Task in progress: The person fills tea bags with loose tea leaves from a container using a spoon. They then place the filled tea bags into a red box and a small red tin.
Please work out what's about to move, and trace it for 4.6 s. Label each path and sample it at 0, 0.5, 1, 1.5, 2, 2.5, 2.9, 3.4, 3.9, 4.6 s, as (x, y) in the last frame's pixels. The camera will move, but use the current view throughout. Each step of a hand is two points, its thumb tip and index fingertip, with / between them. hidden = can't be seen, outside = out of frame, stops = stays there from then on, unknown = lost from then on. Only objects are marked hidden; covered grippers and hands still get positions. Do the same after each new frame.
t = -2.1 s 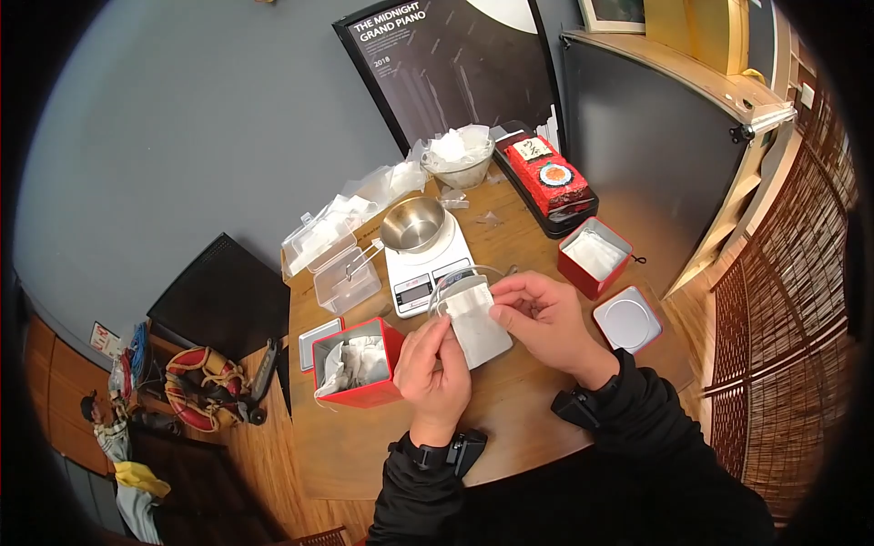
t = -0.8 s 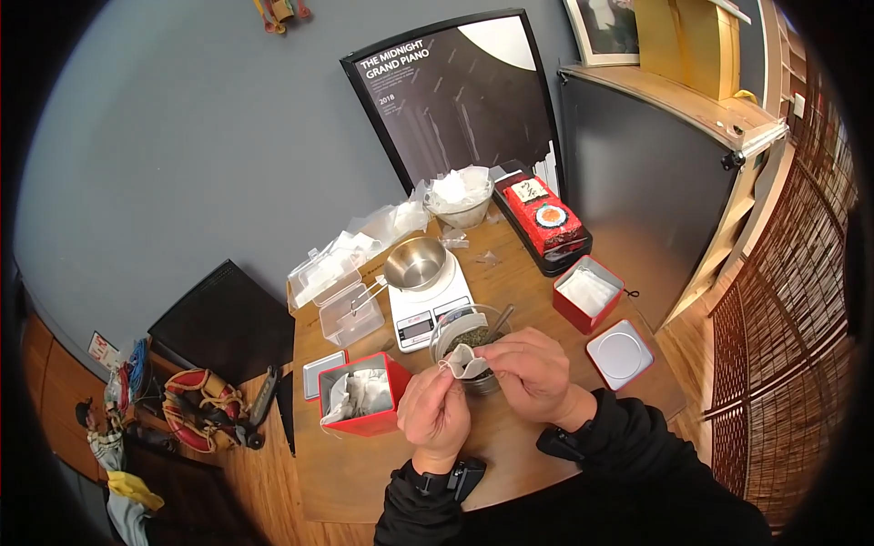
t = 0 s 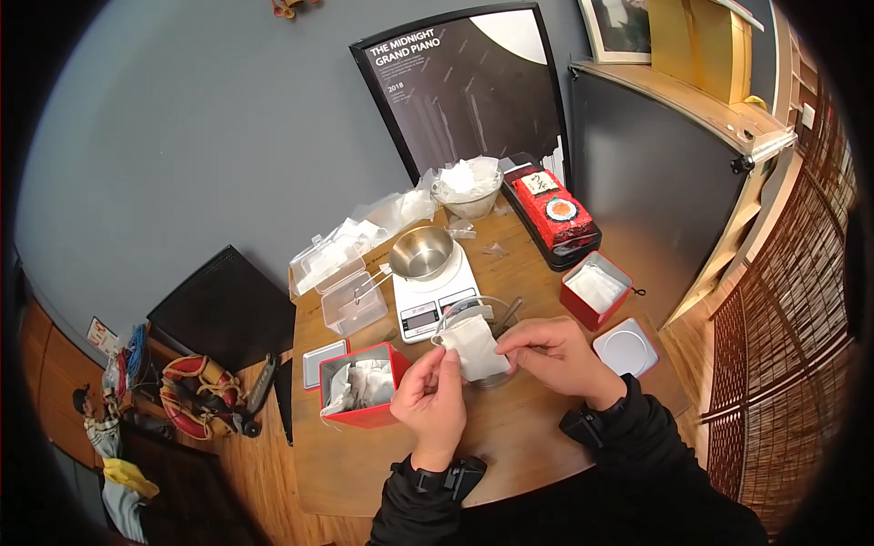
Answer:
white drawstring tea bag: (474, 347) (475, 347) (482, 337) (482, 338) (482, 339) (476, 346) (475, 353) (472, 346) (476, 351) (612, 265)
left hand: (449, 357)/(441, 349) (446, 357)/(443, 346) (460, 363)/(460, 344) (457, 361)/(459, 342) (451, 364)/(458, 344) (450, 363)/(457, 346) (457, 368)/(449, 351) (457, 360)/(448, 351) unknown
right hand: (514, 354)/(497, 350) (506, 359)/(493, 350) (498, 336)/(493, 339) (498, 335)/(493, 339) (499, 338)/(494, 337) (500, 349)/(495, 343) (507, 353)/(494, 348) (506, 350)/(501, 337) (506, 349)/(496, 341) (635, 266)/(624, 259)

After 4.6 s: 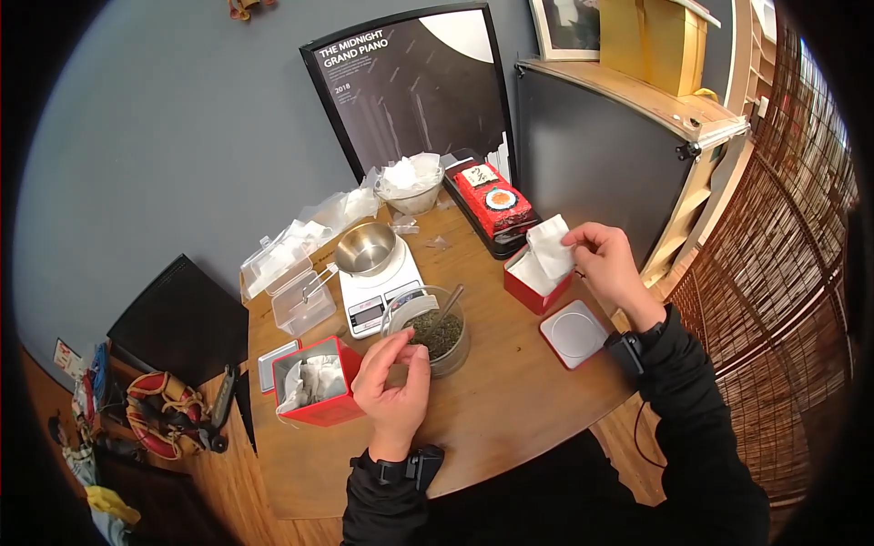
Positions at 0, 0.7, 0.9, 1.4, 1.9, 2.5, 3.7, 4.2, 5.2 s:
white drawstring tea bag: (550, 247) (533, 269) (535, 268) (532, 271) (523, 268) (529, 275) stops
white drawstring tea bag: (292, 389) (292, 389) (292, 389) (292, 389) (292, 389) (292, 389) (271, 385) (278, 378) (296, 383)
left hand: (420, 351)/(405, 334) (415, 349)/(404, 333) (417, 349)/(406, 333) (416, 349)/(404, 333) (416, 349)/(404, 335) (292, 400)/(275, 391) (249, 384)/(253, 381) (255, 379)/(259, 376) (281, 377)/(279, 372)
right hand: (575, 248)/(564, 242) (552, 258)/(541, 257) (554, 256)/(543, 253) (550, 261)/(544, 254) (523, 283)/(521, 285) (536, 274)/(535, 275) (516, 340)/(514, 334) (435, 309)/(440, 306) (388, 370)/(391, 359)

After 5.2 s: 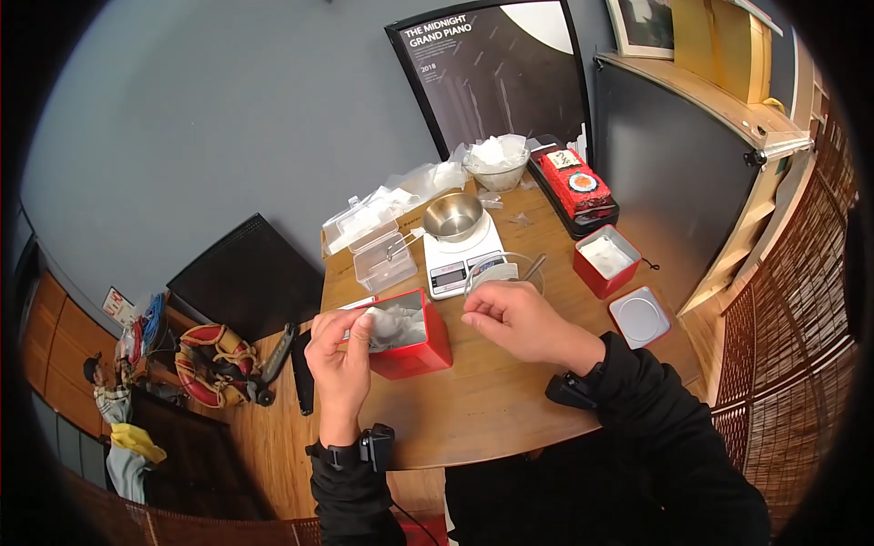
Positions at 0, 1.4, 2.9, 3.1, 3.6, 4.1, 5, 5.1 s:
white drawstring tea bag: (381, 325) (505, 293) (497, 291) (497, 294) (499, 295) (498, 293) (504, 280) (514, 299)
left hand: (367, 317)/(366, 313) (497, 314)/(468, 276) (483, 300)/(484, 283) (485, 299)/(485, 283) (482, 302)/(483, 287) stops
right hand: (472, 322)/(475, 313) (521, 296)/(500, 274) (511, 294)/(504, 283) (509, 297)/(499, 285) (513, 288)/(507, 282) (510, 293)/(505, 284) (517, 286)/(515, 281) (518, 287)/(519, 287)

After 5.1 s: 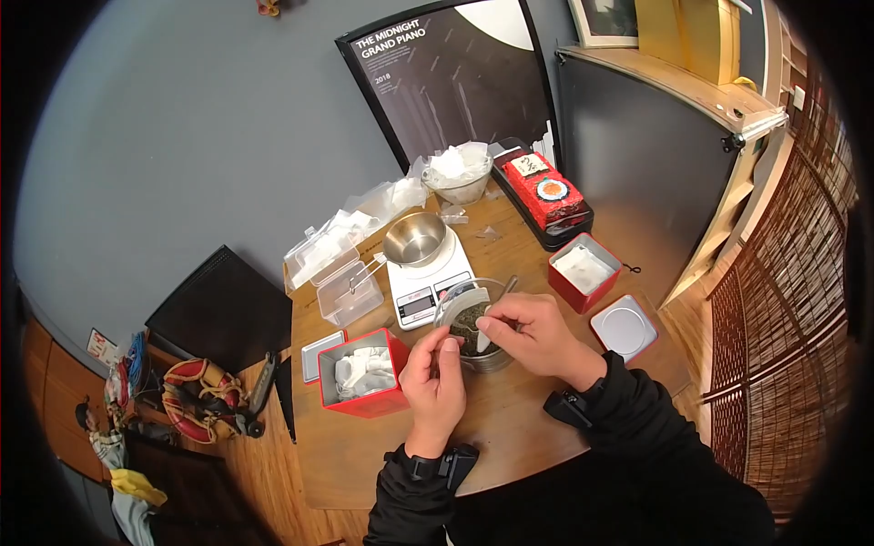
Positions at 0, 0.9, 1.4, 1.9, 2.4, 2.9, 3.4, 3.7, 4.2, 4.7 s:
white drawstring tea bag: (483, 334) (588, 263) (594, 248) (592, 251) stops
white drawstring tea bag: hidden hidden hidden hidden hidden hidden hidden hidden (366, 367) (329, 351)
left hand: (449, 342)/(447, 328) (457, 346)/(452, 335) (456, 347)/(451, 336) (459, 347)/(454, 338) (462, 348)/(458, 342) (469, 360)/(465, 355) (348, 389)/(342, 375) (360, 388)/(357, 370) (370, 387)/(372, 370) (306, 343)/(297, 323)
right hand: (486, 322)/(488, 321) (607, 256)/(600, 256) (610, 258)/(607, 249) (608, 254)/(597, 250) (601, 272)/(600, 263) (600, 271)/(601, 258) (588, 279)/(592, 278) (590, 287)/(592, 269) (512, 353)/(510, 331) (454, 369)/(447, 348)

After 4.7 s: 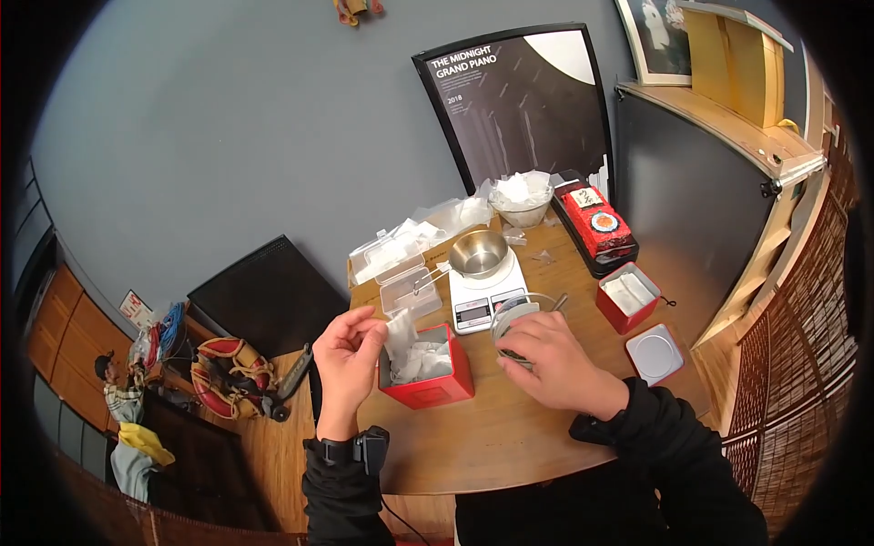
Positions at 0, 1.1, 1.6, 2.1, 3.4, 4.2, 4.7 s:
white drawstring tea bag: (399, 337) (523, 317) (523, 326) (527, 333) (534, 334) (514, 326) (507, 330)
left hand: (380, 328)/(373, 310) (525, 350)/(518, 328) (518, 344)/(513, 335) (513, 340)/(514, 331) (516, 340)/(511, 322) (500, 336)/(500, 332) (491, 337)/(488, 332)
right hand: (507, 365)/(505, 346) (538, 340)/(535, 305) (538, 341)/(534, 322) (541, 329)/(540, 324) (547, 320)/(545, 312) (547, 326)/(546, 307) (530, 347)/(532, 328)

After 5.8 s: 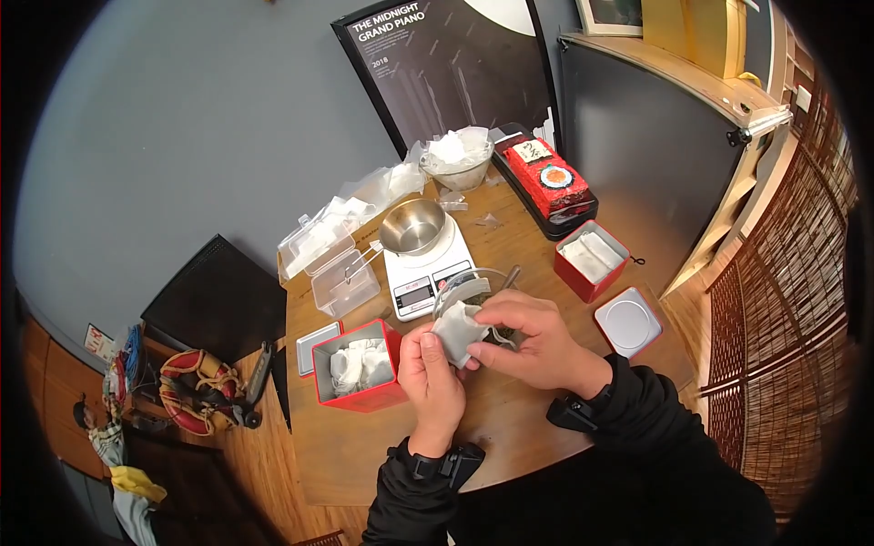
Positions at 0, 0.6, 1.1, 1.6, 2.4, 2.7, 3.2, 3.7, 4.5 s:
white drawstring tea bag: (459, 332) (463, 342) (470, 338) (470, 335) (477, 330) (470, 337) (466, 339) stops
left hand: (426, 334)/(442, 325) (423, 335)/(439, 328) (427, 335)/(444, 330) (439, 333)/(455, 331) (488, 353)/(459, 307) (480, 351)/(454, 316) stops
right hand: (476, 347)/(478, 320) (471, 358)/(473, 337) (484, 323)/(485, 320) (483, 322)/(492, 323) (489, 315)/(488, 314) (491, 317)/(490, 320) (488, 335)/(480, 335) (513, 348)/(477, 326) (491, 350)/(479, 335)

